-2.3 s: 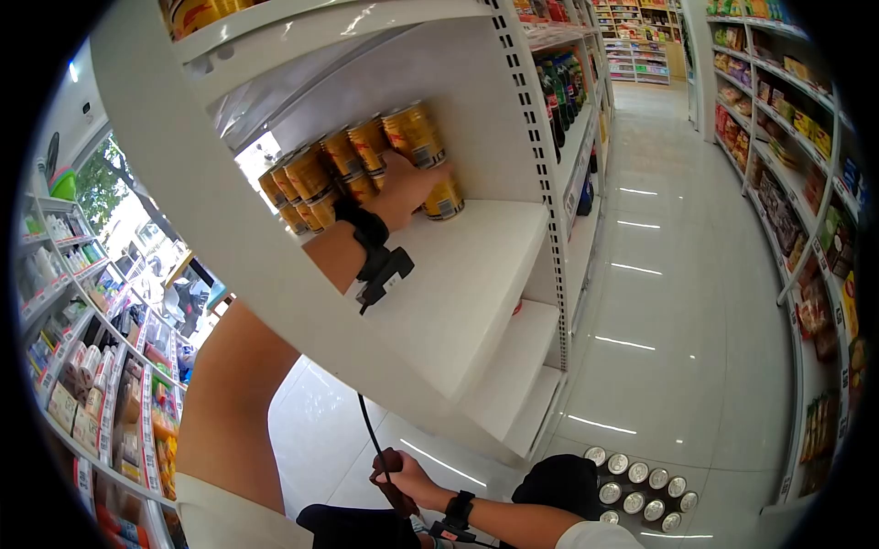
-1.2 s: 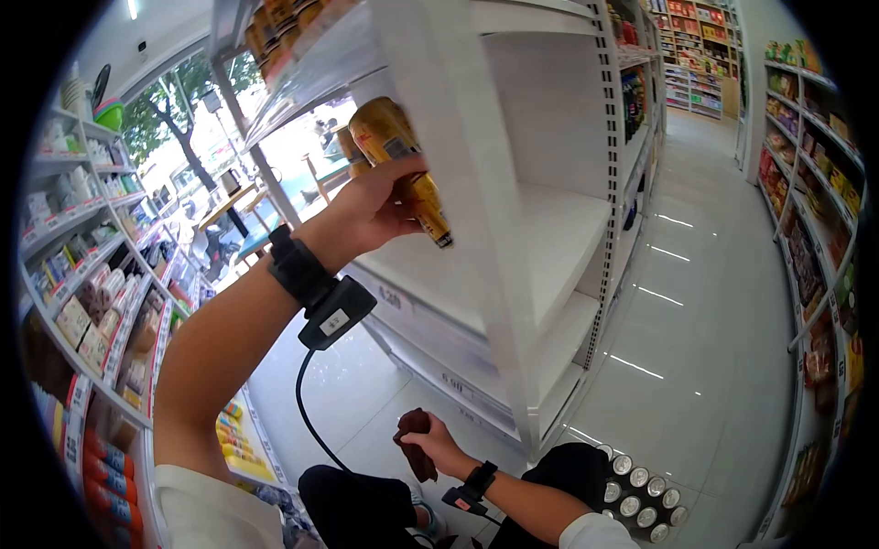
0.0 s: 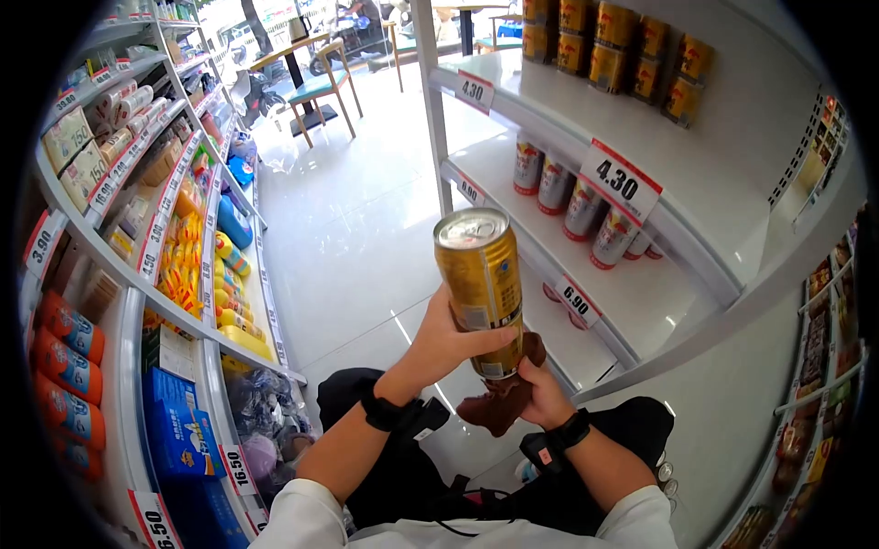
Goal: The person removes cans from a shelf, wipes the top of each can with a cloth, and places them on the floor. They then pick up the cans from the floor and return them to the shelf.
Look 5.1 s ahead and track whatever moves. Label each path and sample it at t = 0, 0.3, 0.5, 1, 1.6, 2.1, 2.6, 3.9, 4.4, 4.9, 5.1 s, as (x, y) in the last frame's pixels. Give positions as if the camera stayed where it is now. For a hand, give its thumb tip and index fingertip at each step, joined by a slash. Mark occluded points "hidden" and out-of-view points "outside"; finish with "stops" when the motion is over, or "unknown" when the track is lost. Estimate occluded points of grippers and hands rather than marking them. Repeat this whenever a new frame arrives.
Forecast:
brown cloth: (500, 401) (491, 394) (513, 367) (483, 305) (541, 299) (538, 314) (578, 315) (557, 324) (530, 325) (489, 350) (489, 353)
gold drink can: (478, 264) (458, 256) (444, 257) (491, 267) (504, 312) (503, 335) (496, 350) (519, 352) (470, 288) (442, 278) (446, 282)
gold drink can: (494, 346) (475, 337) (469, 334) (487, 372) hidden hidden hidden hidden (487, 354) (465, 337) (470, 340)
left hand: (511, 334)/(501, 275) (459, 288)/(473, 270) (427, 272)/(473, 271) (483, 306)/(496, 290) (516, 345)/(493, 292) (510, 365)/(492, 311) (500, 387)/(484, 315) (526, 382)/(513, 322) (465, 304)/(479, 294) (435, 289)/(454, 286) (437, 295)/(451, 289)
right hand: (518, 355)/(501, 335) (498, 352)/(490, 331) (510, 346)/(504, 325) (497, 315)/(488, 281) (543, 285)/(538, 265) (532, 321)/(526, 300) (573, 344)/(567, 301) (553, 340)/(554, 319) (529, 306)/(524, 304) (461, 369)/(488, 323) (462, 368)/(488, 323)

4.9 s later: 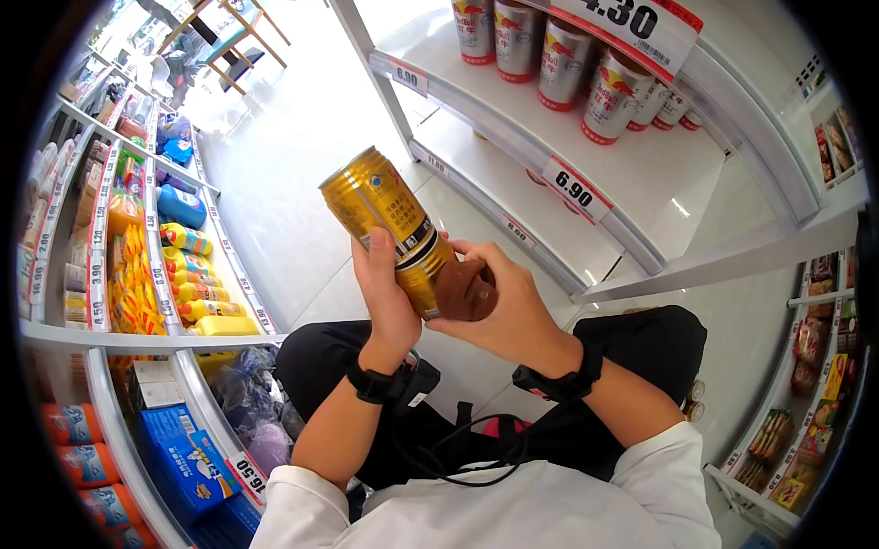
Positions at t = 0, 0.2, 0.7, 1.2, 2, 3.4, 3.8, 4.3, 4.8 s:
brown cloth: (466, 290) (466, 293) (479, 298) (495, 327) (524, 296) (498, 267) (473, 293) (510, 256) (508, 258)
gold drink can: (375, 203) (383, 205) (379, 195) (412, 203) (395, 198) (399, 203) (385, 204) (403, 205) (407, 206)
gold drink can: (427, 279) (435, 280) (431, 266) (438, 289) (444, 274) (445, 277) (432, 277) (433, 275) (443, 281)
left hand: (363, 224)/(398, 207) (370, 232)/(397, 210) (349, 212)/(421, 209) (379, 214)/(456, 221) (367, 217)/(444, 220) (373, 212)/(417, 209) (368, 214)/(406, 211) (365, 215)/(431, 217) (368, 213)/(437, 217)
right hand: (431, 324)/(455, 250) (433, 322)/(456, 250) (438, 312)/(473, 263) (442, 311)/(487, 287) (464, 349)/(520, 247) (493, 272)/(487, 245) (466, 310)/(456, 286) (504, 262)/(502, 232) (500, 263)/(496, 225)

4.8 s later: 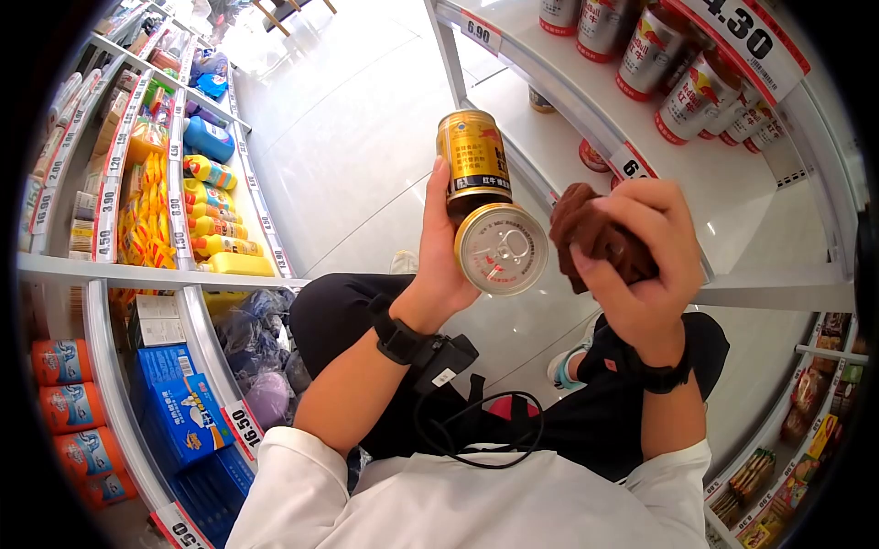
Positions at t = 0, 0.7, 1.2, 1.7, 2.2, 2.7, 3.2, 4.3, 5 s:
brown cloth: (599, 239) (537, 272) (603, 364) (737, 510) (672, 452) (645, 415) (643, 412) (685, 469) (655, 429)
gold drink can: (474, 161) (448, 161) (493, 189) (690, 415) (775, 415) (749, 385) (738, 386) (687, 448) (660, 423)
gold drink can: (500, 248) (488, 235) (556, 307) (746, 465) (671, 442) (645, 414) (645, 411) (659, 421) (659, 421)
left hand: (430, 161)/(504, 179) (415, 162)/(470, 168) (495, 236)/(486, 180) (630, 495)/(714, 363) (772, 441)/(779, 389) (747, 410)/(750, 380) (736, 409)/(736, 380) (752, 409)/(756, 386) (758, 386)/(756, 374)
right hand: (585, 242)/(597, 200) (516, 295)/(526, 245) (553, 359)/(610, 291) (722, 488)/(769, 479) (667, 449)/(683, 444) (642, 415)/(657, 409) (639, 412)/(655, 405) (680, 457)/(698, 457) (650, 426)/(667, 421)

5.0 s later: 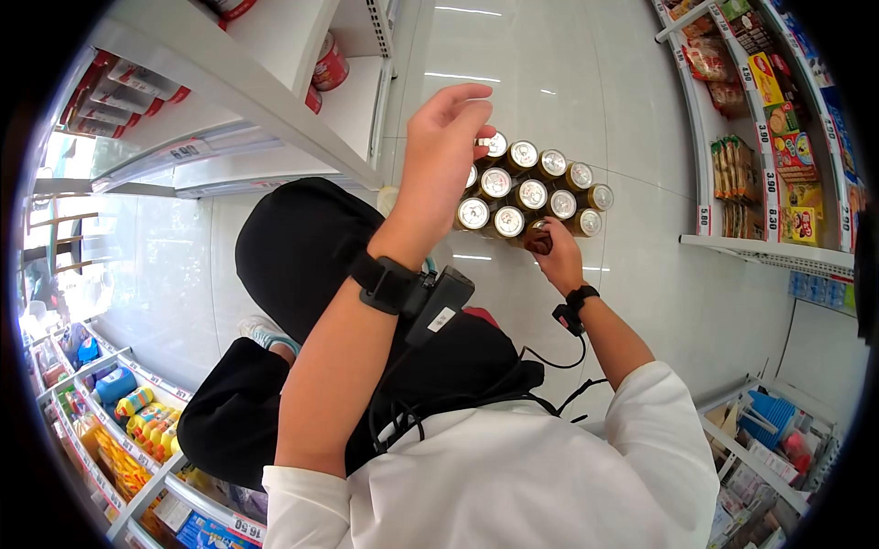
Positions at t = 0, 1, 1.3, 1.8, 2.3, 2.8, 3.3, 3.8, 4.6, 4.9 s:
brown cloth: (540, 242) (631, 289) (214, 377) (223, 262) (208, 244) (207, 260) (182, 316) (203, 283) (150, 264) (82, 297)
gold drink can: hidden hidden hidden hidden hidden hidden hidden (146, 301) (143, 328) (167, 329)
right hand: (534, 244)/(543, 223) (537, 279)/(611, 202) (146, 365)/(131, 314) (193, 285)/(199, 251) (182, 266)/(189, 237) (180, 276)/(187, 244) (158, 311)/(155, 288) (169, 274)/(176, 246) (133, 288)/(129, 242) (88, 320)/(70, 286)

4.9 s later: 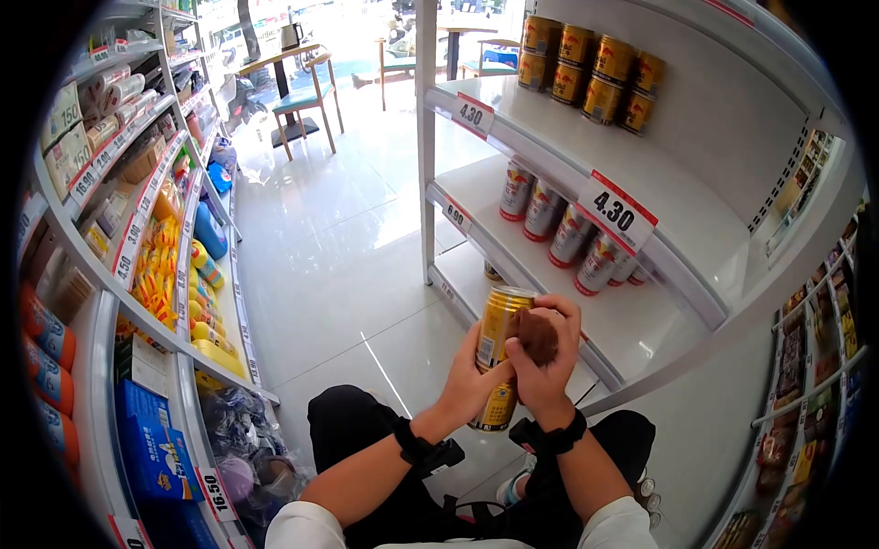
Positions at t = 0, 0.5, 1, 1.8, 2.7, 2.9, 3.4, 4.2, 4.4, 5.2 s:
brown cloth: (537, 336) (543, 351) (527, 358) (553, 360) (570, 373) (578, 360) (590, 359) (487, 393) (491, 401) (499, 399)
gold drink can: (503, 327) (501, 352) (492, 366) (512, 380) (519, 385) (519, 390) (519, 385) (450, 320) (438, 307) (450, 315)
gold drink can: (494, 404) hidden hidden hidden hidden hidden hidden (463, 381) (459, 374) (469, 376)
left hand: (518, 356)/(505, 321) (506, 383)/(484, 324) (495, 397)/(472, 340) (507, 411)/(495, 354) (507, 417)/(502, 357) (505, 420)/(499, 358) (514, 423)/(496, 357) (454, 340)/(446, 322) (426, 320)/(459, 325) (434, 327)/(472, 340)
right hand: (502, 338)/(528, 310) (529, 312)/(531, 309) (510, 330)/(514, 330) (535, 350)/(544, 343) (561, 387)/(564, 370) (564, 370)/(571, 349) (582, 351)/(584, 330) (458, 407)/(475, 358) (463, 409)/(485, 356) (463, 398)/(497, 347)

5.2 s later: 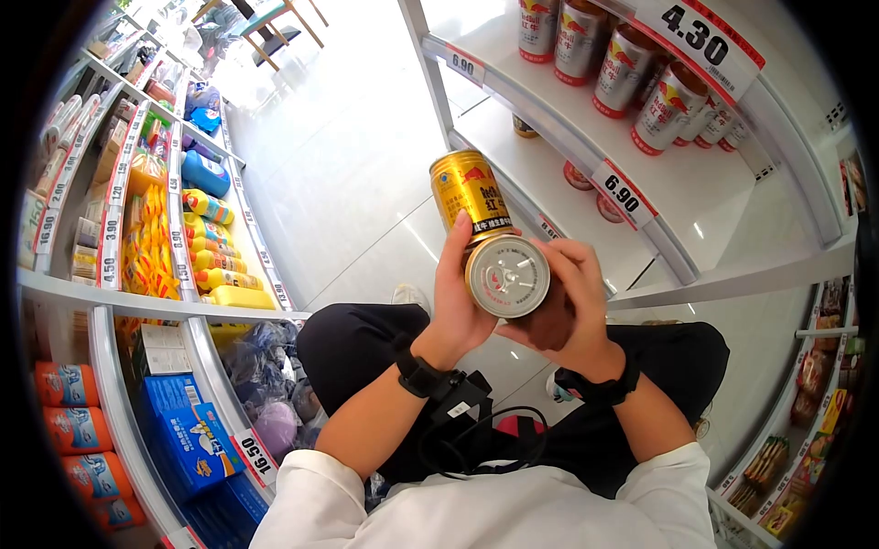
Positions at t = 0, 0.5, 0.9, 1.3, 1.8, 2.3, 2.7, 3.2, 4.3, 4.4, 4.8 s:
brown cloth: (549, 316) (542, 309) (539, 305) (570, 279) (570, 291) (549, 304) (561, 284) (545, 288) (556, 279) (554, 287) (549, 310)
gold drink can: (468, 194) (462, 195) (473, 201) (477, 197) (472, 206) (466, 207) (456, 206) (458, 206) (464, 204) (462, 205) (462, 212)
gold drink can: (507, 274) (500, 273) (503, 281) (513, 279) (514, 275) (505, 284) (508, 270) (502, 279) (508, 279) (505, 277) (507, 294)
left hand: (449, 212)/(506, 224) (452, 213)/(486, 215) (475, 221)/(482, 208) (475, 219)/(492, 212) (470, 216)/(487, 216) (477, 227)/(476, 217) (478, 228)/(465, 210) (470, 222)/(467, 215) (475, 219)/(473, 216) (473, 220)/(470, 217) (462, 216)/(475, 224)
right hand: (500, 313)/(541, 237) (544, 319)/(538, 279) (544, 312)/(529, 282) (568, 267)/(569, 242) (570, 301)/(553, 282) (542, 313)/(528, 293) (546, 266)/(549, 244) (544, 302)/(526, 283) (559, 279)/(544, 254) (557, 286)/(538, 259) (575, 325)/(547, 325)

